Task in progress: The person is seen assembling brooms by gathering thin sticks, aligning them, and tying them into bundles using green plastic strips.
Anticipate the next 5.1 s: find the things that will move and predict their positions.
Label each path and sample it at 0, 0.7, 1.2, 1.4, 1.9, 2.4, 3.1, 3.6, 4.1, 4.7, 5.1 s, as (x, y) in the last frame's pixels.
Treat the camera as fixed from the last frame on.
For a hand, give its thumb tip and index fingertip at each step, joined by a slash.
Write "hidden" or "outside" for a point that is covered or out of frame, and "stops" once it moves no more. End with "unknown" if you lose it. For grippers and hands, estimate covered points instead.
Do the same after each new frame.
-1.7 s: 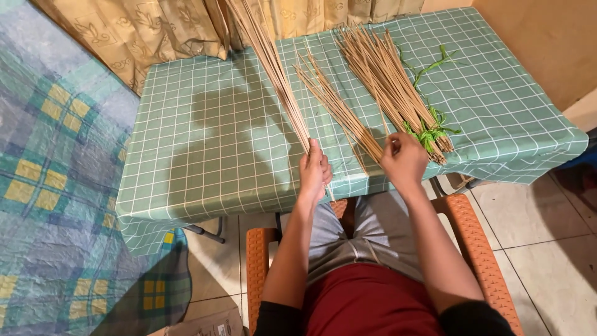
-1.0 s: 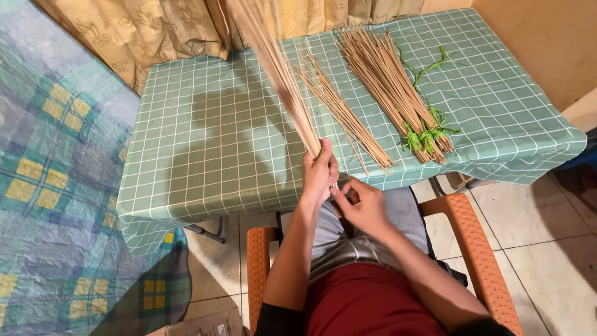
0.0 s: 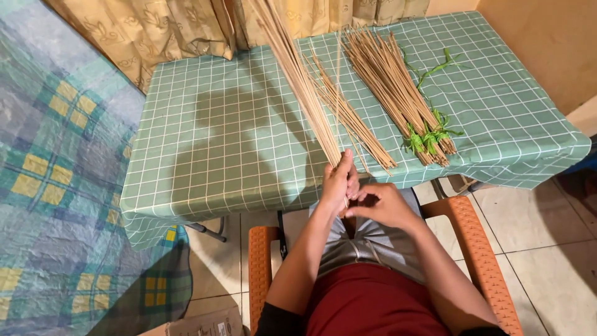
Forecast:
bundle of long thin sticks: (306, 93) (301, 87) (290, 84) (291, 84) (300, 85) (280, 94) (291, 92) (296, 92) (298, 91) (344, 92) (382, 85)
left hand: (346, 146)/(351, 183) (342, 146)/(344, 177) (339, 142)/(343, 173) (338, 145)/(337, 172) (346, 146)/(345, 164) (335, 138)/(338, 169) (347, 149)/(344, 177) (351, 152)/(347, 177) (350, 148)/(349, 172) (369, 155)/(367, 167) (382, 181)/(381, 185)
right hand: (348, 216)/(354, 203) (386, 156)/(389, 157) (421, 144)/(421, 146) (405, 159)/(402, 159) (352, 189)/(351, 191) (366, 183)/(361, 191) (380, 168)/(391, 160) (401, 154)/(400, 154) (354, 187)/(351, 187) (358, 175)/(367, 150) (373, 128)/(369, 125)

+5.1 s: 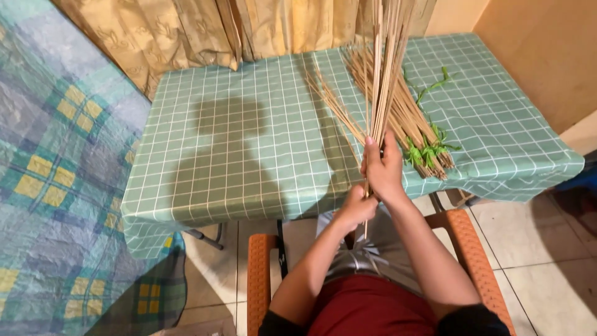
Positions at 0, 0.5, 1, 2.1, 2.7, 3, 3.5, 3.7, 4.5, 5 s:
bundle of long thin sticks: (382, 98) (362, 96) (313, 95) (318, 99) (308, 104) (308, 100) (304, 102) (305, 101) (316, 100) (318, 98)
left hand: (381, 191)/(380, 194) (367, 183)/(367, 162) (309, 141)/(329, 159) (341, 152)/(341, 167) (327, 146)/(330, 166) (331, 149)/(329, 170) (330, 150)/(326, 170) (331, 151)/(327, 170) (337, 149)/(332, 170) (346, 158)/(338, 165)
right hand: (373, 139)/(369, 136) (355, 127)/(349, 126) (380, 169)/(386, 167) (334, 198)/(336, 197) (330, 220)/(334, 204) (327, 201)/(335, 195) (379, 169)/(392, 169) (388, 165)/(394, 167) (404, 155)/(402, 157) (338, 190)/(335, 192)

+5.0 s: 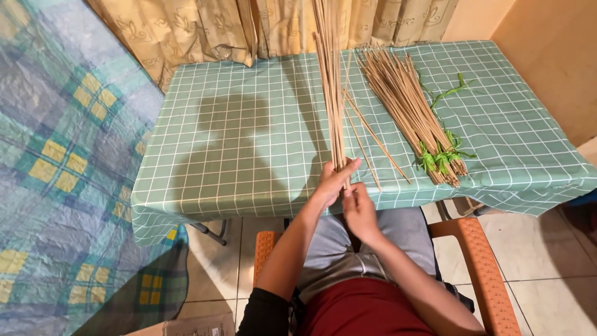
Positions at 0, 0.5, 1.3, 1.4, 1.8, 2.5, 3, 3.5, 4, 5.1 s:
bundle of long thin sticks: (334, 98) (314, 100) (319, 103) (322, 105) (313, 102) (315, 98) (316, 99) (322, 108) (307, 109) (307, 108)
small bunch of loose thin sticks: (373, 133) (373, 133) (373, 133) (373, 133) (373, 133) (373, 133) (390, 120) (340, 127) hidden hidden
left hand: (359, 160)/(350, 166) (348, 151)/(343, 167) (343, 152)/(337, 169) (345, 151)/(337, 169) (342, 152)/(336, 167) (344, 153)/(337, 169) (343, 154)/(337, 169) (349, 153)/(347, 167) (350, 155)/(346, 172) (338, 150)/(339, 171)
right hand: (348, 192)/(345, 194) (343, 196)/(346, 205) (337, 214)/(345, 204) (337, 206)/(350, 200) (365, 172)/(375, 171) (395, 171)/(399, 172) (401, 170)/(409, 162) (354, 188)/(350, 181) (344, 198)/(347, 195) (339, 208)/(348, 191)

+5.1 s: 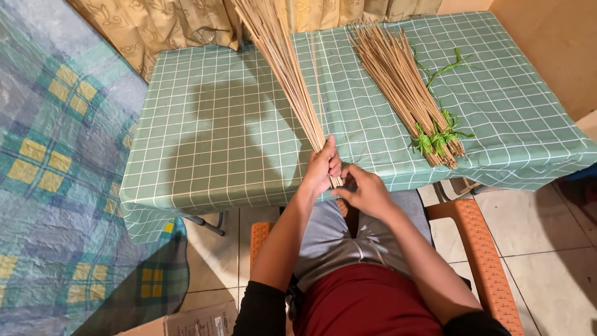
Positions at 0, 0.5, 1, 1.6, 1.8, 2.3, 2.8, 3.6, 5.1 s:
bundle of long thin sticks: (297, 93) (318, 89) (375, 91) (293, 84) (301, 97) (292, 122) (286, 123) (273, 128) (250, 147)
green plastic strip: (442, 70) (442, 70) (442, 70) (442, 70) (442, 70) (442, 70) (442, 70) (442, 70) (341, 164)
left hand: (332, 136)/(334, 158) (352, 141)/(345, 161) (381, 183)/(377, 192) (373, 200)/(374, 191) (370, 199)/(370, 188) (360, 178)/(356, 182) (354, 170)/(351, 178) (349, 161)/(346, 165) (303, 138)/(306, 143)
right hand: (335, 196)/(343, 178) (340, 157)/(365, 123) (358, 120)/(362, 125) (331, 157)/(335, 147) (327, 166)/(336, 146) (437, 90)/(438, 88) (454, 101)/(452, 100) (438, 85)/(447, 73) (369, 184)/(369, 187)

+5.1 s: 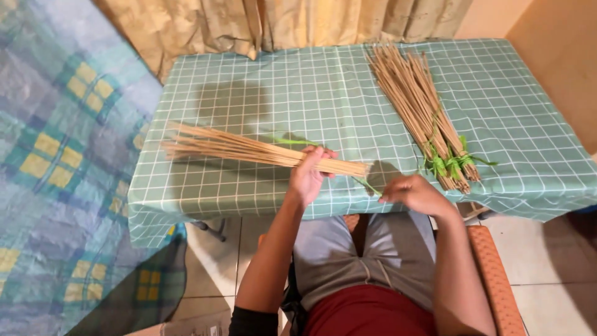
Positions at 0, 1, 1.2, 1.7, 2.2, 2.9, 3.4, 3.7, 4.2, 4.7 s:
bundle of long thin sticks: (266, 154) (271, 156) (264, 157) (246, 143) (235, 163) (255, 155) (274, 159) (254, 151) (268, 169) (266, 158)
green plastic strip: (354, 177) (387, 156) (361, 156) (365, 179) (367, 173) (367, 179) (367, 176) (375, 198) (376, 219) (368, 211)
left hand: (320, 149)/(322, 155) (350, 153)/(350, 162) (350, 150)/(353, 157) (365, 167)/(361, 172) (363, 166)/(363, 169) (351, 169)/(356, 173) (347, 163)/(353, 168) (365, 191)/(368, 196) (370, 206)/(363, 216) (363, 204)/(362, 204)
right hand: (383, 200)/(383, 203) (389, 156)/(381, 157) (365, 176)/(359, 192) (386, 170)/(389, 180) (380, 184)/(374, 189) (386, 175)/(379, 174) (386, 178)/(381, 173) (391, 162)/(408, 164) (407, 168)/(403, 167) (404, 166)/(402, 168)

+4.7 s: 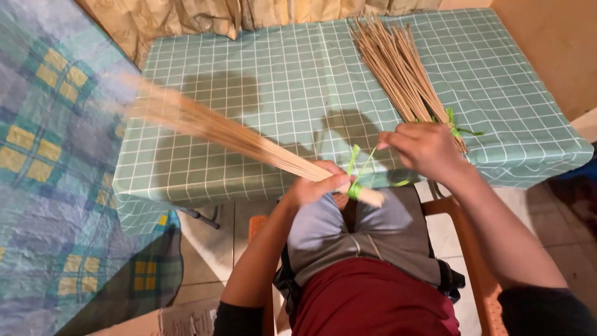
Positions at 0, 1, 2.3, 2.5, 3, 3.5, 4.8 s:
bundle of long thin sticks: (248, 143) (242, 147) (243, 148) (250, 146) (260, 141) (266, 151) (262, 144)
green plastic strip: (354, 189) (343, 174) (358, 187) (359, 199) (360, 196) (364, 193) (358, 192)
left hand: (349, 182)/(348, 182) (335, 164)/(332, 168) (357, 185)/(356, 180) (355, 200)/(356, 195) (358, 189)/(353, 172) (361, 180)/(359, 175) (359, 180)/(355, 175)
right hand: (387, 141)/(386, 143) (377, 220)/(368, 199) (368, 181)/(368, 186) (362, 185)/(362, 187) (370, 178)/(372, 176) (371, 178)/(382, 173) (357, 191)/(361, 175)

